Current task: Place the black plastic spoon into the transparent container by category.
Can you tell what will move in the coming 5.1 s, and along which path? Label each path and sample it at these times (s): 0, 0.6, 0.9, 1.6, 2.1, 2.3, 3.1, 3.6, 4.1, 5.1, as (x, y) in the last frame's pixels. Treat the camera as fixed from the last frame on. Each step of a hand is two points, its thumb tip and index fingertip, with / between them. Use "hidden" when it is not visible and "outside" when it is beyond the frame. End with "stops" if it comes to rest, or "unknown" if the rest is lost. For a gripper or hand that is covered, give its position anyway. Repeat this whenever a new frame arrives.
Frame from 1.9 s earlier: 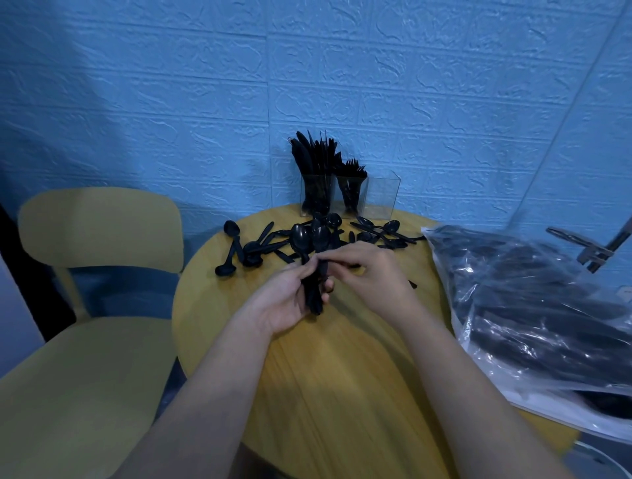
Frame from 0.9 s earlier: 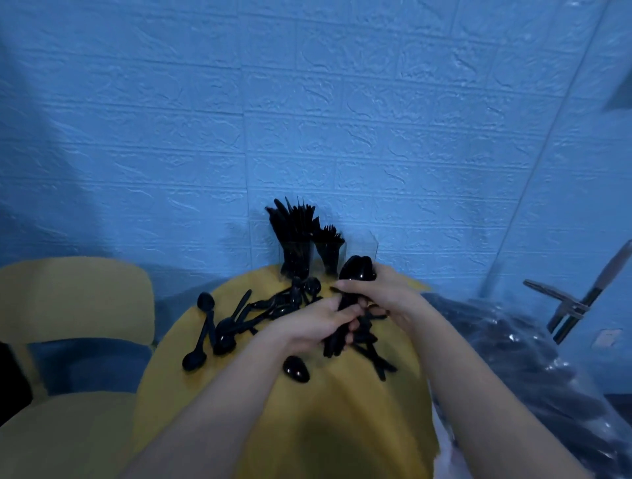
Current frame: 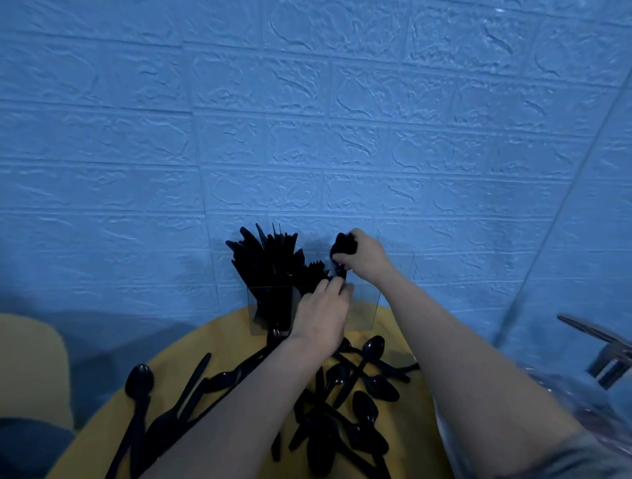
bunch of black plastic spoons: (342, 263) (348, 289) stops
bunch of black plastic spoons: hidden hidden hidden (268, 387) (275, 377) (282, 382) (271, 405) (265, 406) (266, 403) (263, 401)
left hand: (333, 314)/(350, 275) (319, 342)/(333, 319) (298, 378)/(314, 354) (284, 401)/(302, 379) (303, 389)/(291, 351) (301, 384)/(292, 359) (277, 374)/(290, 380) (269, 373)/(284, 373) (275, 388)/(288, 372) (269, 383)/(280, 365)
right hand: (334, 256)/(345, 240) (372, 332)/(385, 338) (362, 344)/(378, 339) (357, 357)/(356, 355) (298, 339)/(293, 336) (276, 352)/(275, 352) (333, 340)/(349, 353) (313, 374)/(327, 374) (347, 369)/(361, 369) (309, 372)/(312, 363)

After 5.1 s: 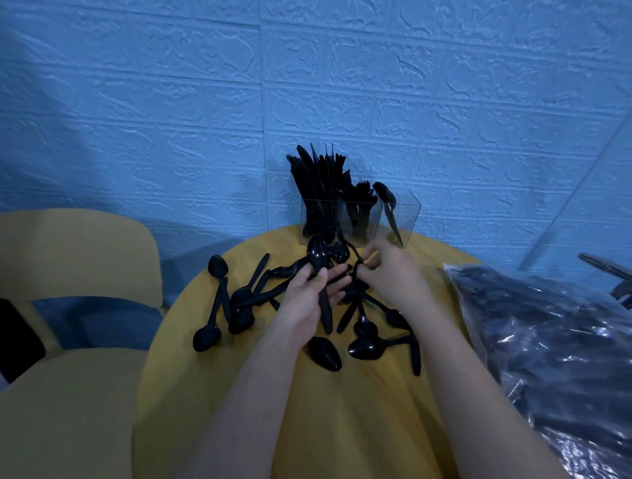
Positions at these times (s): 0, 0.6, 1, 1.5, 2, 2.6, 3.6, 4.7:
bunch of black plastic spoons: (322, 281) (327, 290) (331, 295) (324, 303) (324, 304) (355, 332) (318, 305) (320, 306)
black plastic spoon: hidden hidden hidden (416, 344) (416, 344) (416, 344) (416, 344) (408, 330)
left hand: (328, 268)/(335, 257) (328, 272)/(342, 265) (331, 276)/(348, 271) (330, 283)/(335, 278) (327, 279)/(338, 277) (349, 290)/(383, 310) (327, 283)/(331, 278) (330, 280)/(331, 291)
right hand: (358, 264)/(361, 258) (338, 283)/(336, 256) (345, 294)/(337, 281) (411, 297)/(428, 312) (406, 299)/(411, 307) (383, 279)/(382, 270) (387, 316)/(387, 317) (393, 290)/(410, 279)

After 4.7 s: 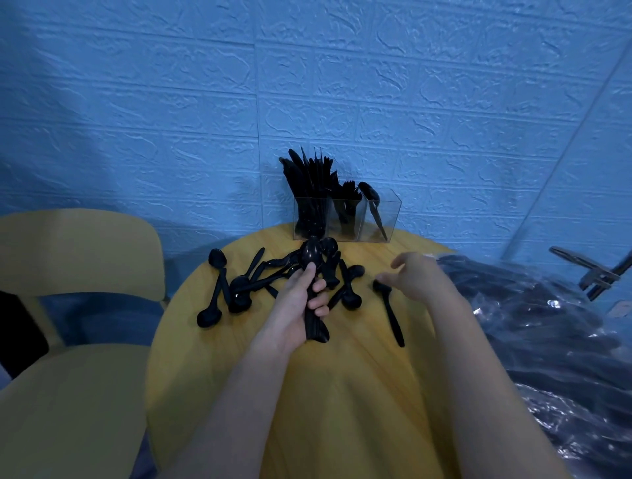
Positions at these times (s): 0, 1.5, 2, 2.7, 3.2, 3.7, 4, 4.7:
bunch of black plastic spoons: (310, 286) (313, 288) (311, 286) (323, 294) (314, 287) (313, 288) (309, 288) (326, 286)
black plastic spoon: (349, 289) (348, 291) (376, 246) (312, 303) hidden hidden hidden hidden
black plastic spoon: (346, 284) (346, 284) (346, 284) (347, 282) (348, 281) (366, 281) (363, 263) hidden
left hand: (318, 264)/(320, 273) (310, 254)/(331, 262) (294, 254)/(326, 257) (315, 252)/(351, 266) (304, 257)/(333, 260) (298, 254)/(330, 257) (297, 253)/(326, 257) (350, 262)/(348, 271)
right hand: (376, 275)/(392, 266) (340, 284)/(353, 286) (386, 241)/(383, 240) (312, 267)/(311, 255) (352, 254)/(368, 258) (363, 262)/(372, 259) (364, 229)/(362, 238) (320, 241)/(325, 236)

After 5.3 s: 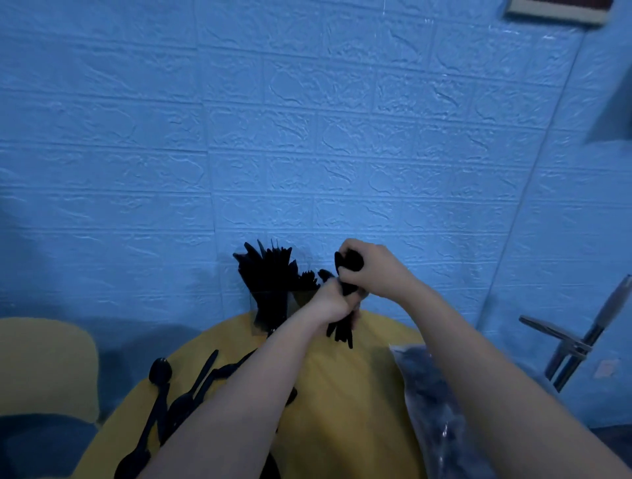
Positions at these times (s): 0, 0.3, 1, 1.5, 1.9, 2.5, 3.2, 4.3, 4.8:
bunch of black plastic spoons: (346, 296) (359, 249) (345, 284) (340, 296) stops
bunch of black plastic spoons: hidden hidden hidden hidden hidden hidden (177, 426) (188, 410) (194, 408)
black plastic spoon: (161, 388) (161, 388) (161, 388) (161, 388) (158, 381) (224, 400) (224, 400) (218, 353) hidden
left hand: (364, 289)/(360, 301) (368, 261)/(363, 247) (346, 275)/(332, 267) (282, 294)/(287, 282) (187, 403)/(178, 380) (197, 429)/(216, 389) (149, 424)/(156, 403) (154, 369)/(194, 365) (187, 374)/(197, 366)
right hand: (338, 271)/(338, 262) (359, 228)/(359, 221) (341, 269)/(344, 263) (312, 290)/(315, 280) (232, 418)/(241, 381) (271, 410)/(270, 389) (270, 416)/(266, 407) (228, 370)/(232, 373) (225, 388)/(241, 401)

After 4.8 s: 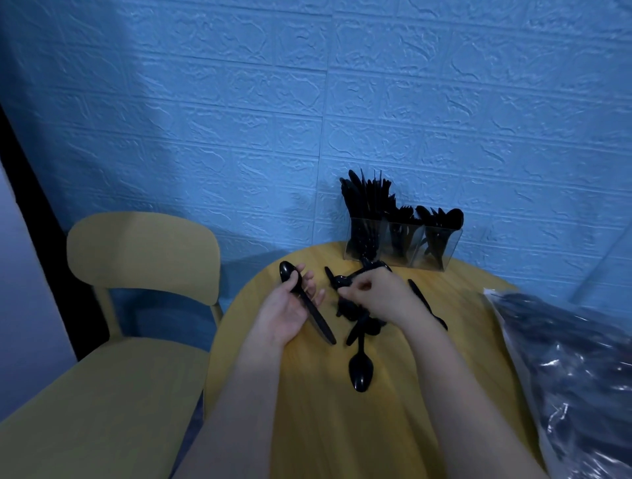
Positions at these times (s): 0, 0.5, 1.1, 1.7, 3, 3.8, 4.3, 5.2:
bunch of black plastic spoons: (306, 300) (322, 310) (328, 313) (331, 315) (344, 322) (325, 315) (327, 315) (310, 305)
black plastic spoon: (360, 358) (360, 358) (360, 358) (360, 358) (360, 358) (377, 354) (379, 242) hidden
left hand: (301, 272)/(311, 267) (315, 273)/(333, 277) (319, 271)/(341, 278) (331, 275)/(349, 278) (334, 270)/(367, 285) (321, 279)/(337, 277) (319, 273)/(337, 279) (306, 277)/(314, 274)
right hand: (337, 287)/(348, 301) (361, 298)/(377, 290) (371, 256)/(369, 254) (338, 272)/(345, 273) (352, 267)/(354, 261) (347, 315)/(357, 310) (392, 222)/(390, 222) (328, 303)/(340, 285)

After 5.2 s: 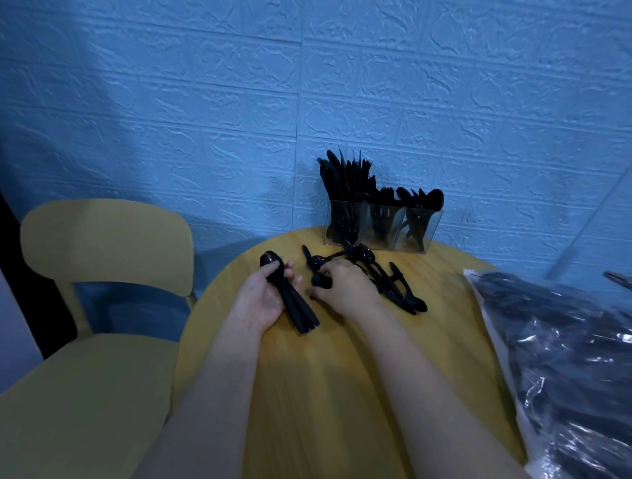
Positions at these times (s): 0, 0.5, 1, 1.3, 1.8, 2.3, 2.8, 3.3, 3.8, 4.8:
bunch of black plastic spoons: (288, 291) (290, 294) (312, 305) (313, 311) (307, 304) (305, 294) (312, 295) (422, 226) (460, 171) (430, 204)
left hand: (284, 262)/(292, 259) (282, 260)/(293, 257) (302, 251)/(332, 265) (331, 274)/(336, 275) (319, 276)/(323, 266) (297, 247)/(320, 256) (321, 263)/(326, 259) (426, 228)/(433, 209) (415, 224)/(421, 200) (355, 258)/(373, 247)
right hand: (307, 289)/(320, 270) (364, 252)/(353, 245) (340, 245)/(334, 244) (318, 260)/(311, 249) (370, 281)/(372, 270) (302, 271)/(301, 252) (318, 245)/(323, 233) (424, 204)/(422, 198) (473, 147)/(473, 146) (400, 284)/(424, 294)

